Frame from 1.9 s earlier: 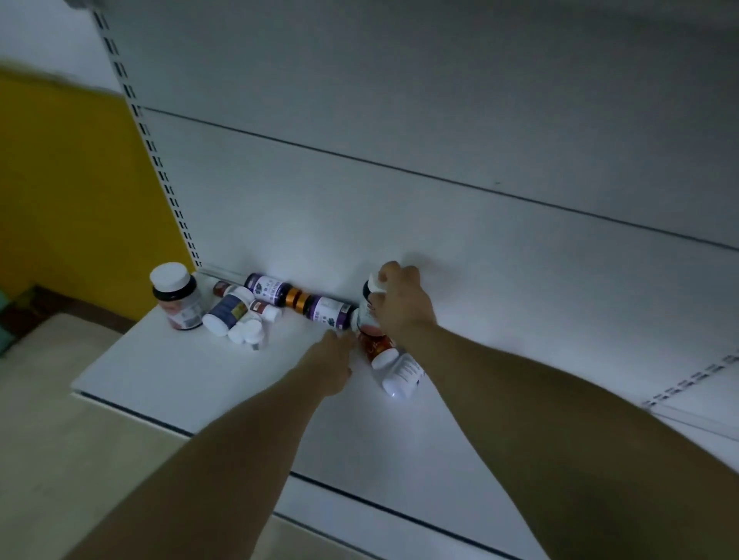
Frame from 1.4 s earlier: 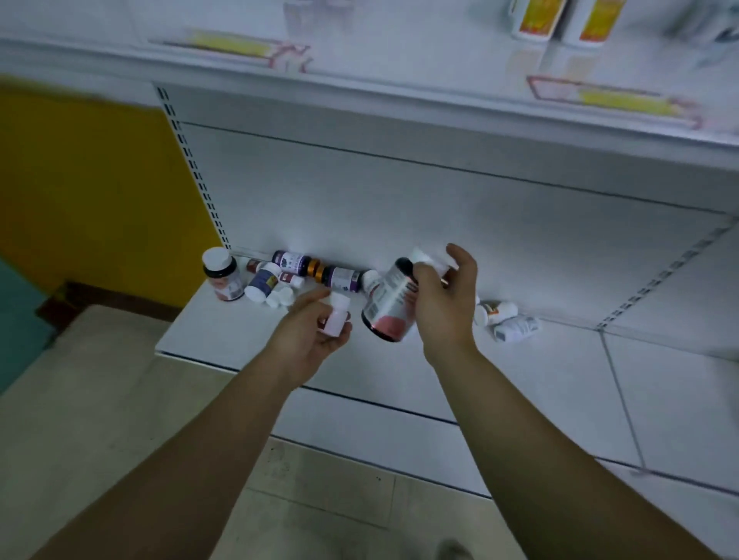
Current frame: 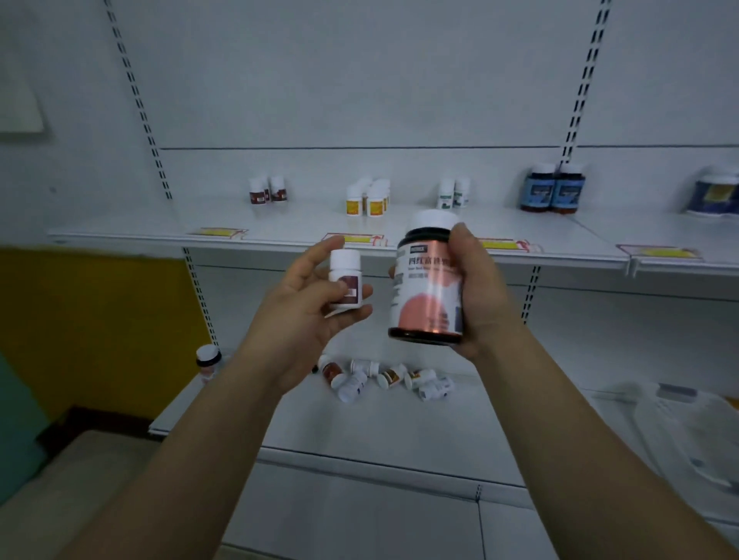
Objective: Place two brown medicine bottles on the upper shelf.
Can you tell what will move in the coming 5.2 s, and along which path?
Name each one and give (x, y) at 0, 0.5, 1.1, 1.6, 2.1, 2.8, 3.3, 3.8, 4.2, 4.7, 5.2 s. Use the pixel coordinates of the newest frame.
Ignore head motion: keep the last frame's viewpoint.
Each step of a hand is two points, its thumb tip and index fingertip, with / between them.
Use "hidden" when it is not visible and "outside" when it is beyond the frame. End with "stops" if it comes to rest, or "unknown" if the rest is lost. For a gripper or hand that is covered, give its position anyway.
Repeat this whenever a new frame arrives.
brown bottle with pink label: (428, 278) (282, 187) (261, 193) (265, 193) (264, 193) (302, 165) outside hidden hidden hidden hidden
small white bottle with maroon label: (345, 279) (210, 205) (245, 194) (264, 189) (265, 187) (206, 168) hidden hidden hidden hidden hidden
left hand: (342, 287)/(347, 238) (223, 211)/(219, 187) (259, 203)/(261, 183) (267, 194)/(272, 182) (276, 192)/(274, 182) (289, 193)/(302, 163) (703, 347)/outside unknown
right hand: (437, 229)/(410, 234) (264, 152)/(287, 135) (243, 171)/(272, 142) (248, 174)/(282, 143) (245, 171)/(281, 143) (286, 129)/(317, 101) outside unknown

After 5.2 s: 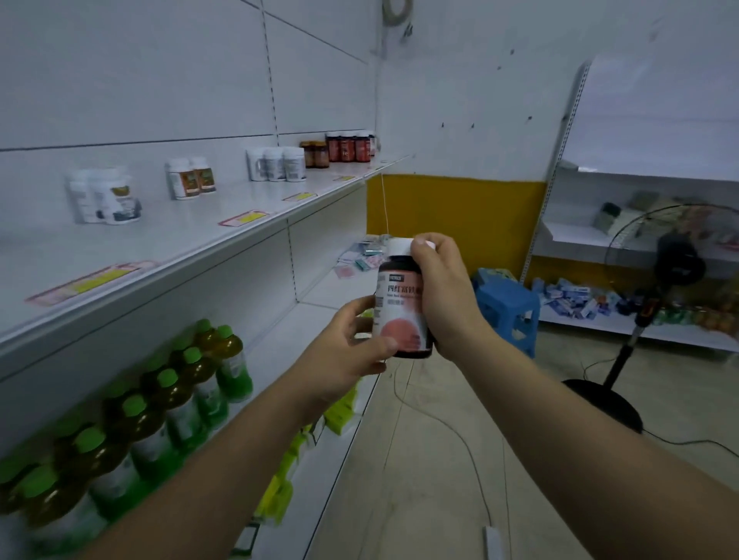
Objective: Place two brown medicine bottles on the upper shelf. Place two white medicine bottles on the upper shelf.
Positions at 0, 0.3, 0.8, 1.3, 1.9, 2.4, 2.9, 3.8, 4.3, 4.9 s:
brown bottle with pink label: (404, 298) (401, 213) (432, 174) (419, 154) (404, 137) (399, 137) (395, 142) (376, 142) stops
left hand: (399, 337)/(387, 296) (408, 234)/(401, 214) (435, 183)/(429, 180) (422, 160)/(419, 159) (409, 144)/(406, 141) (403, 142)/(393, 137) (397, 149)/(385, 127) (375, 144)/(365, 128) (378, 140)/(369, 124) (407, 151)/(394, 143)
right hand: (413, 238)/(409, 240) (406, 181)/(404, 167) (442, 161)/(441, 156) (423, 142)/(421, 141) (405, 126)/(400, 127) (397, 127)/(395, 127) (384, 149)/(376, 153) (382, 153)/(372, 153) (383, 152)/(373, 152) (395, 126)/(380, 122)

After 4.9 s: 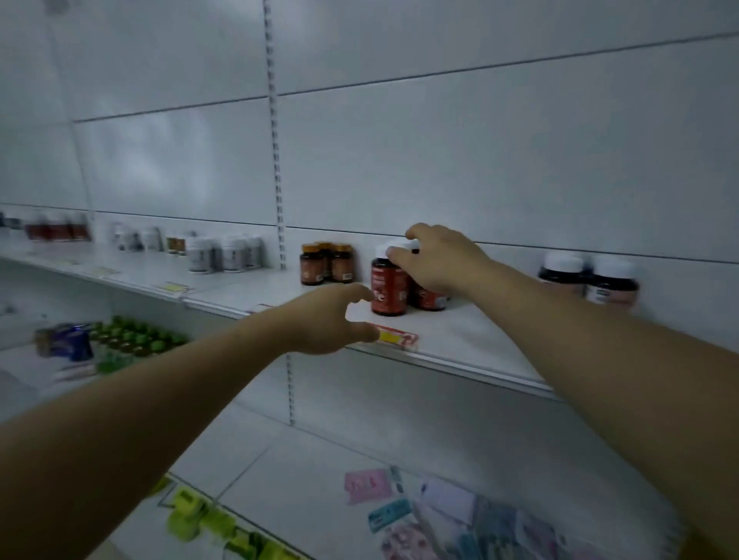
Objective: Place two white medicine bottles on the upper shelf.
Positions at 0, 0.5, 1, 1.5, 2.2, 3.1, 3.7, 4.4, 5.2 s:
left hand: (382, 330)/(375, 292) (28, 369)/(46, 329) outside outside outside outside outside outside outside
right hand: (386, 245)/(406, 231) (14, 270)/(64, 255) outside outside outside outside outside outside outside

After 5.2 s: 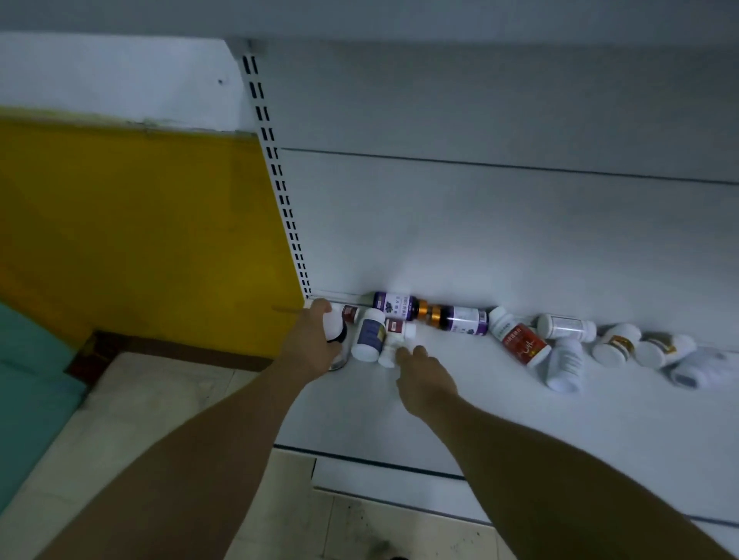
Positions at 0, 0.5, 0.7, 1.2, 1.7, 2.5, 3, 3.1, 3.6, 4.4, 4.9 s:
brown bottle with pink label: (333, 337) (282, 365) (222, 400) hidden hidden hidden hidden hidden hidden (525, 422) (470, 397)
small white bottle with yellow label: (408, 349) (390, 362) (375, 393) hidden hidden outside outside outside outside outside outside
left hand: (340, 343)/(329, 308) (248, 318)/(275, 312) (115, 309)/(236, 318) unknown
right hand: (399, 378)/(398, 348) (382, 353)/(371, 319) (381, 390)/(359, 305) unknown

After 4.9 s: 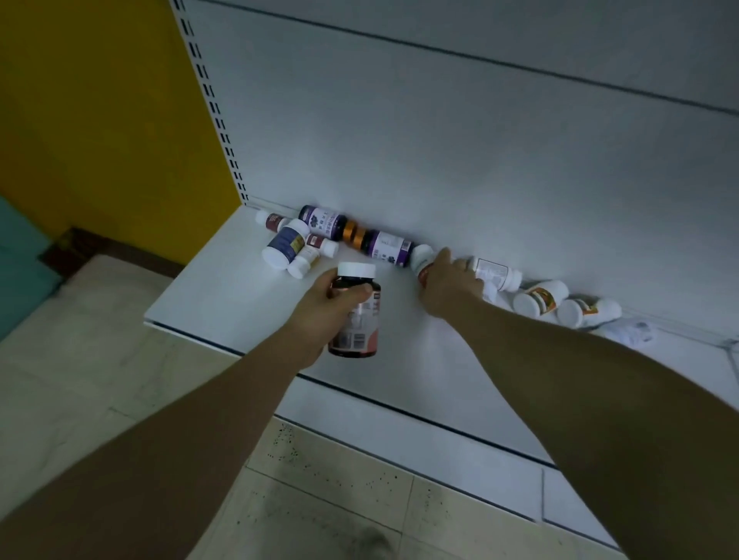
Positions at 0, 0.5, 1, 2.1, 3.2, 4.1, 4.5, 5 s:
brown bottle with pink label: (354, 309) (393, 329) hidden hidden hidden hidden hidden hidden
white bottle with red label: (426, 266) (507, 339) hidden hidden hidden hidden hidden hidden
left hand: (367, 286)/(361, 271) (406, 270)/(420, 272) unknown
right hand: (429, 288)/(450, 248) (525, 316)/(495, 313) unknown

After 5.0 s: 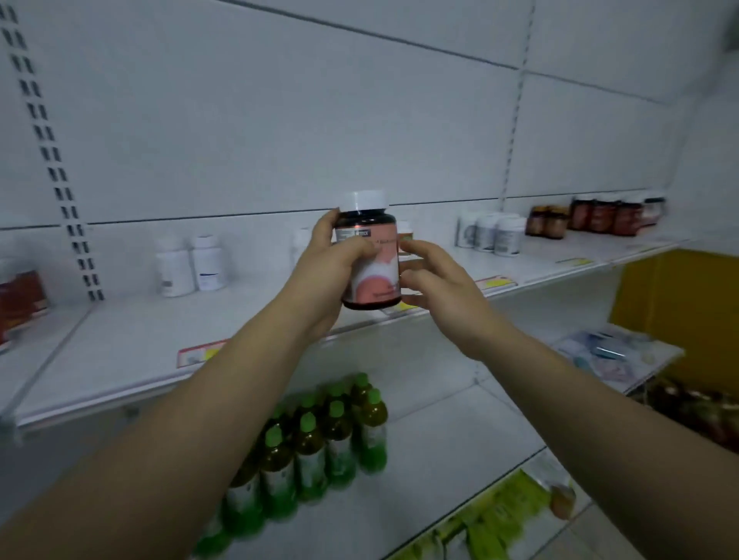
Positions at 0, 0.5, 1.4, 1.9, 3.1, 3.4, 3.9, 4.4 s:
brown bottle with pink label: (368, 251) (728, 257) (727, 213) (695, 206) (670, 211) (667, 211) (672, 205) (672, 205)
left hand: (368, 251)/(360, 210) (722, 250)/(725, 226) (730, 208)/(722, 196) (705, 200)/(683, 193) (679, 218)/(658, 209) (674, 218)/(654, 208) (691, 225)/(661, 214) (724, 242)/(694, 227)
right hand: (400, 275)/(394, 245) (732, 282)/(737, 261) (725, 232)/(725, 220) (703, 222)/(694, 219) (670, 224)/(656, 223) (670, 224)/(656, 223) (682, 213)/(668, 210) (688, 194)/(665, 182)

